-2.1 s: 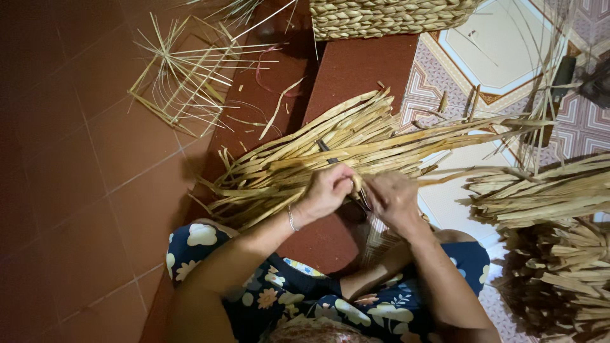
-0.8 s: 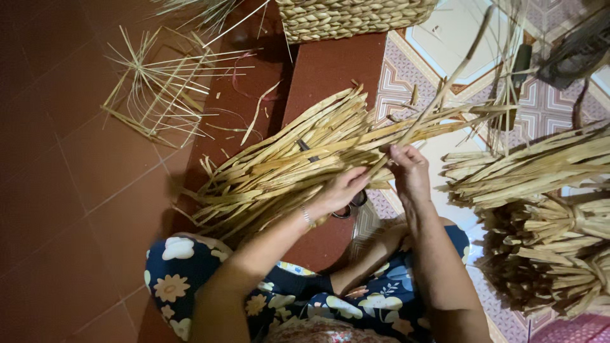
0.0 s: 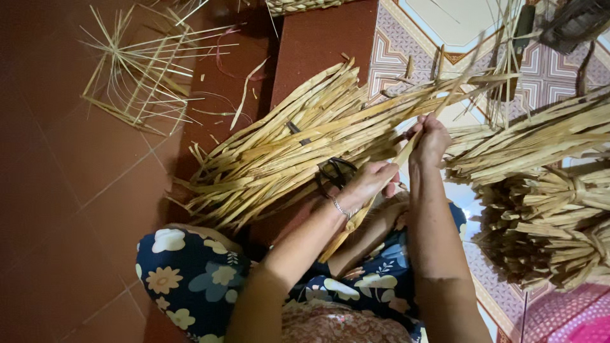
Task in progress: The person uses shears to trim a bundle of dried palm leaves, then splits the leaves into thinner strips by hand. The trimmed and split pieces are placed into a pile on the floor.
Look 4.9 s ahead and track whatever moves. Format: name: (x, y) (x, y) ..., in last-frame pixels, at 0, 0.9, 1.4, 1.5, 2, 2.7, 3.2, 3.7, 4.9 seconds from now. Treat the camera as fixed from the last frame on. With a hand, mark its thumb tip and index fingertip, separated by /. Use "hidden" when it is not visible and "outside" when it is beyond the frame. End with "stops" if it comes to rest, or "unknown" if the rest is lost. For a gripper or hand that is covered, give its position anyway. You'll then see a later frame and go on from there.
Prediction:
pale dried leaf strip: (418, 134) (437, 144) (444, 138) (448, 123) (451, 123) hidden hidden hidden hidden
golden dried leaf strip: (347, 121) (347, 121) (347, 121) (347, 121) (347, 121) (347, 121) (379, 129) (326, 161) (316, 181)
left hand: (397, 166)/(396, 182) (367, 223)/(369, 236) (343, 211)/(336, 217) (337, 202)/(336, 204) (338, 185)/(342, 178) (284, 156)/(280, 142) (288, 136)/(291, 132) (279, 142)/(274, 145) (282, 155)/(285, 144)
right hand: (433, 116)/(424, 120) (469, 111)/(457, 119) (487, 106)/(474, 108) (484, 108)/(467, 104) (441, 124)/(444, 121) outside (384, 140)/(392, 112) (328, 158)/(326, 150) (325, 175)/(323, 175)

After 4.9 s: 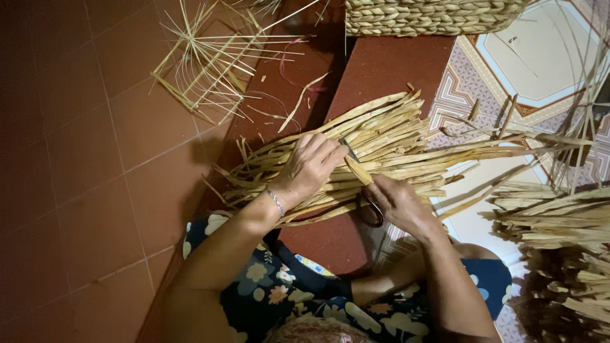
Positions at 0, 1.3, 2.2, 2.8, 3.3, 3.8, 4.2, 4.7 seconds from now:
golden dried leaf strip: (383, 192) (389, 188) (410, 177) (408, 183) (388, 188) (394, 177) (390, 176) (384, 177)
left hand: (335, 161)/(341, 151) (366, 196)/(373, 175) (343, 158)/(350, 151) (356, 165)/(358, 161) (339, 159)/(349, 151) (353, 172)/(351, 167) (358, 183)/(354, 186) (369, 187)/(376, 164)
right hand: (371, 189)/(368, 189) (381, 183)/(379, 182) (396, 187)/(399, 163) (387, 187)/(385, 169) (382, 184)/(380, 183) (381, 177)/(379, 167) (384, 172)/(384, 173) (384, 179)/(382, 174)

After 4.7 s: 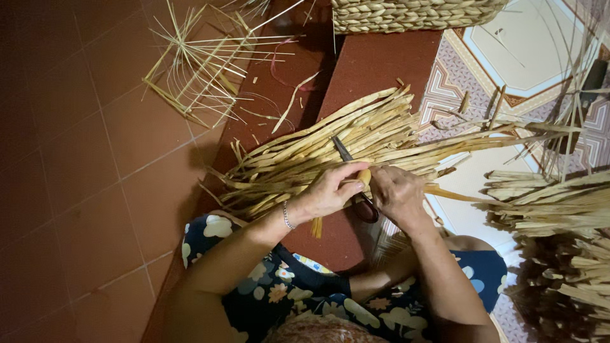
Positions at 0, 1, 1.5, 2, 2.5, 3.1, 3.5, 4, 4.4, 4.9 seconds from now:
golden dried leaf strip: (376, 175) (387, 161) (371, 171) (371, 171) (368, 171) (366, 172) (366, 179) (363, 180) (362, 180) (365, 165)
left hand: (361, 185)/(368, 162) (320, 159)/(329, 157) (333, 156)/(340, 153) (355, 181)/(355, 179) (349, 178)/(352, 177) (338, 167)/(346, 157) (357, 192)/(355, 191) (364, 189)/(366, 175) (362, 180)/(360, 178) (347, 178)/(355, 167)
right hand: (376, 176)/(374, 172) (399, 170)/(401, 160) (375, 176)/(374, 171) (379, 168)/(379, 165) (379, 168)/(378, 166) (377, 175)/(376, 178) (375, 176)/(377, 171) (371, 183)/(371, 175) (368, 179)/(367, 173) (408, 145)/(394, 139)

